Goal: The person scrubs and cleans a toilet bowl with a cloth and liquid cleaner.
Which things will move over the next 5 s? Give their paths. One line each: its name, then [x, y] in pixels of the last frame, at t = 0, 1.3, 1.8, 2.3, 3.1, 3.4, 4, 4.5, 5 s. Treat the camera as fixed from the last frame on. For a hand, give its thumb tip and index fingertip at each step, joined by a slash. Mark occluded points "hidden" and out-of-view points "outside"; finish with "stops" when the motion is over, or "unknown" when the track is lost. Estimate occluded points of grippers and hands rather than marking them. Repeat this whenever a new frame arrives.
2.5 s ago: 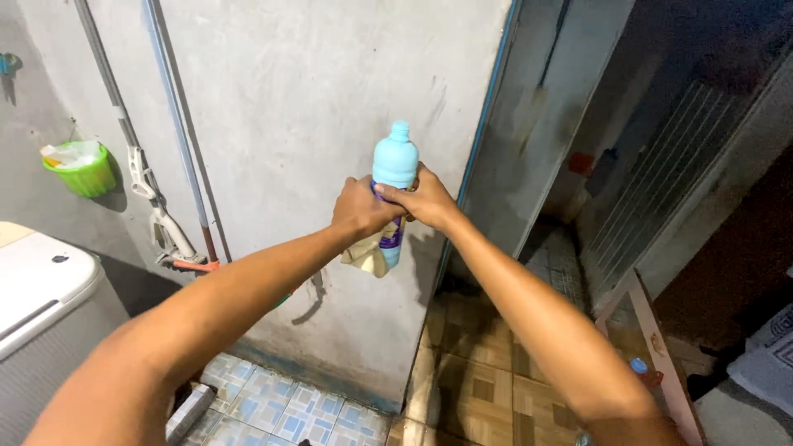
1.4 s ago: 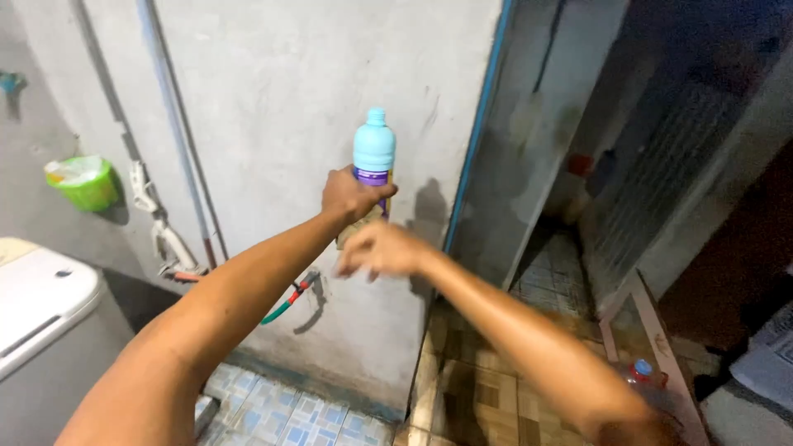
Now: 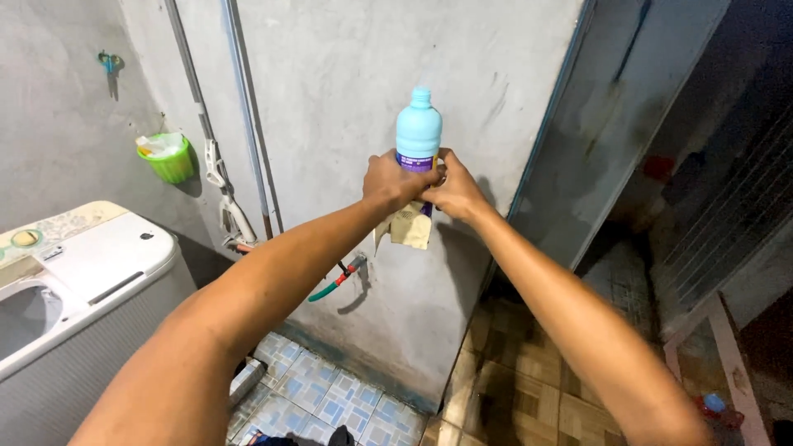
light blue cleaner bottle with purple label: [418, 161] [427, 163] [431, 169] [435, 173] [446, 199] [450, 202] [473, 179] [482, 169] [482, 179]
pale yellow cloth: [408, 224] [413, 227] [415, 233] [418, 238] [424, 253] [429, 253] [441, 239] [450, 219] [449, 227]
left hand: [444, 176]/[414, 170] [454, 178]/[423, 171] [455, 187]/[429, 176] [460, 191]/[434, 181] [464, 218]/[439, 195] [466, 219]/[438, 193] [471, 199]/[459, 183] [488, 187]/[471, 167] [492, 194]/[474, 170]
right hand: [414, 193]/[430, 154] [427, 200]/[444, 164] [426, 204]/[444, 174] [433, 211]/[453, 183] [284, 374]/[258, 332] [338, 257]/[331, 243] [450, 194]/[451, 169] [468, 165]/[482, 157] [468, 174]/[485, 168]

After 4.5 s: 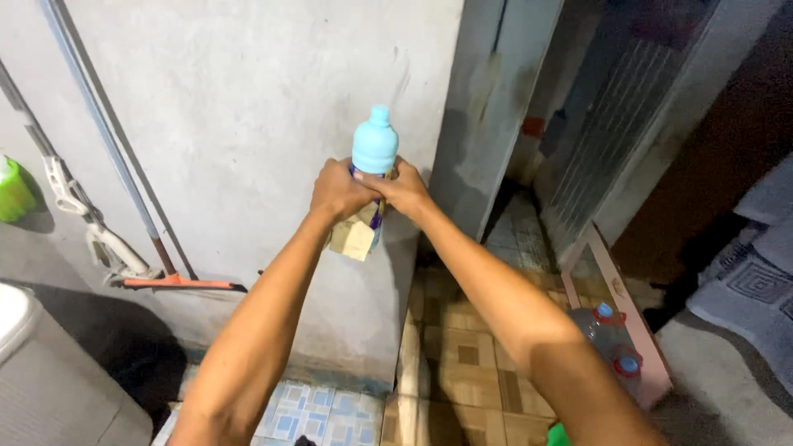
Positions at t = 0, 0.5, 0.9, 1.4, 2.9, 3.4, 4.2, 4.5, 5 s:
light blue cleaner bottle with purple label: [373, 176] [376, 186] [377, 196] [405, 228] [419, 245] [434, 247] [447, 241] [467, 244] [452, 248]
pale yellow cloth: [353, 235] [354, 245] [357, 260] [384, 299] [397, 338] [415, 339] [410, 345] [367, 338] [408, 311]
left hand: [384, 194]/[362, 175] [389, 201]/[366, 178] [389, 212]/[366, 187] [413, 244]/[389, 223] [434, 275]/[394, 248] [446, 275]/[407, 254] [452, 293]/[412, 260] [392, 278]/[380, 282] [422, 264]/[425, 246]
right hand: [357, 176]/[371, 162] [359, 185]/[377, 173] [361, 195]/[376, 183] [387, 223]/[398, 198] [405, 243]/[416, 217] [421, 246]/[429, 213] [439, 248]/[443, 219] [454, 245]/[459, 216] [439, 248]/[441, 221]

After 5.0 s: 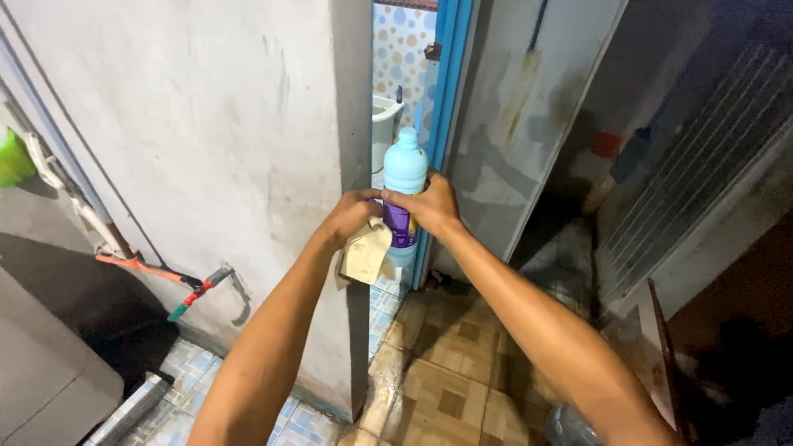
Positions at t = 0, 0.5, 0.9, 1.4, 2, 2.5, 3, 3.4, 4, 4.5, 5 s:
light blue cleaner bottle with purple label: [403, 198] [399, 186] [419, 170] [427, 157] [415, 157] [408, 150] [412, 150] [414, 156] [415, 166] [361, 177] [272, 194]
pale yellow cloth: [364, 253] [370, 243] [391, 230] [394, 219] [400, 222] [388, 226] [395, 217] [390, 220] [395, 229] [344, 244] [264, 262]
left hand: [380, 212]/[392, 201] [403, 204]/[399, 194] [421, 190]/[418, 183] [423, 176]/[423, 166] [428, 170]/[416, 156] [417, 164]/[406, 149] [422, 162]/[406, 153] [421, 175]/[411, 155] [423, 186]/[409, 168] [372, 193]/[354, 177] [284, 210]/[271, 193]
right hand: [385, 194]/[399, 175] [382, 180]/[399, 165] [403, 164]/[420, 155] [410, 154]/[428, 146] [406, 167]/[434, 162] [388, 175]/[386, 192] [408, 152]/[408, 156] [397, 161]/[414, 153] [399, 169]/[409, 156] [341, 180]/[350, 165] [246, 199]/[257, 184]

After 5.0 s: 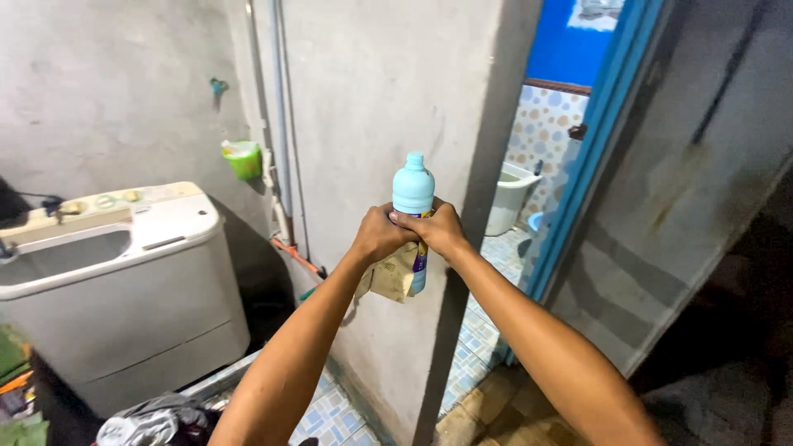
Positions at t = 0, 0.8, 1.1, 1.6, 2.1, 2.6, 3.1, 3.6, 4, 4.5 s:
light blue cleaner bottle with purple label: [413, 219] [351, 200] [318, 198] [295, 203] [326, 186] [326, 190] [342, 185] [352, 185] stops
pale yellow cloth: [389, 274] [337, 251] [306, 248] [285, 252] [317, 231] [321, 234] [328, 225] [336, 223] stops
left hand: [418, 235]/[411, 219] [358, 215]/[350, 201] [325, 210]/[317, 198] [302, 213]/[291, 203] [332, 197]/[322, 188] [333, 203]/[326, 192] [347, 197]/[343, 186] [355, 197]/[355, 187] stops
right hand: [394, 218]/[403, 210] [335, 200]/[341, 196] [304, 198]/[308, 195] [280, 202]/[284, 201] [312, 185]/[315, 183] [314, 189]/[319, 186] [327, 184]/[336, 181] [337, 184]/[350, 182] stops

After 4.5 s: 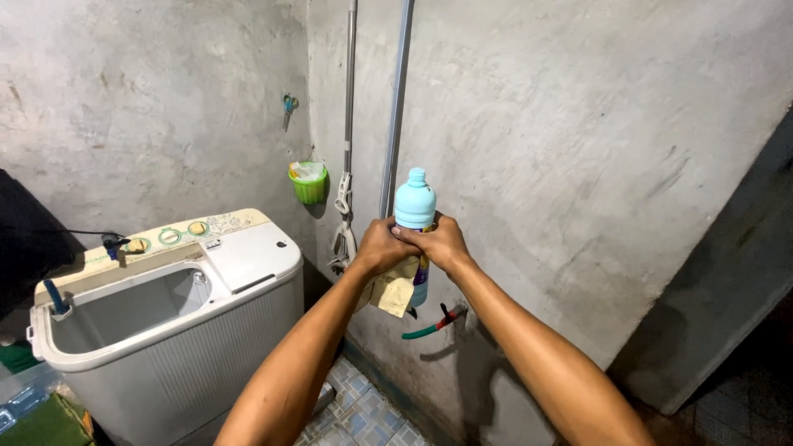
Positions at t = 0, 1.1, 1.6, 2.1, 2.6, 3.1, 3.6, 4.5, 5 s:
light blue cleaner bottle with purple label: [414, 232] [418, 228] [422, 235] [427, 231] stops
pale yellow cloth: [390, 289] [393, 285] [398, 294] [404, 288] [405, 284] [407, 284] stops
left hand: [421, 250]/[414, 232] [424, 246]/[415, 226] [427, 253]/[419, 230] [433, 248]/[422, 228] [438, 246]/[426, 224] [438, 247]/[427, 225] stops
right hand: [396, 233]/[408, 224] [399, 229]/[410, 221] [402, 232]/[412, 224] [407, 228]/[416, 222] [414, 226]/[422, 219] [413, 226]/[423, 220] [415, 226]/[424, 221] stops

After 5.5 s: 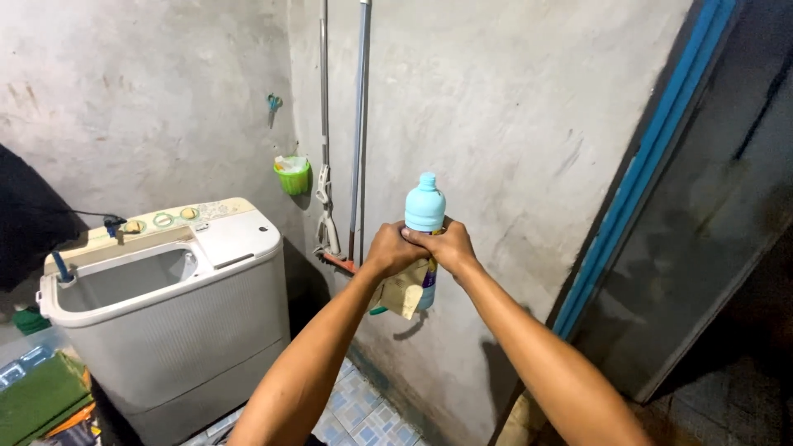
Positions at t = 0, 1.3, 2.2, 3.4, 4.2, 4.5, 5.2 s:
light blue cleaner bottle with purple label: [424, 237] [428, 235] [442, 246] [664, 312] [768, 281] [665, 239] [501, 163]
pale yellow cloth: [401, 291] [407, 290] [417, 301] [606, 365] [712, 346] [631, 306] [482, 209]
left hand: [429, 250]/[420, 234] [435, 252]/[423, 235] [450, 259]/[441, 244] [674, 335]/[653, 303] [772, 303]/[733, 280] [672, 259]/[653, 239] [496, 169]/[489, 165]
right hand: [406, 232]/[417, 226] [412, 232]/[421, 226] [427, 242]/[436, 234] [649, 302]/[654, 293] [767, 282]/[754, 271] [659, 238]/[651, 229] [491, 155]/[501, 153]

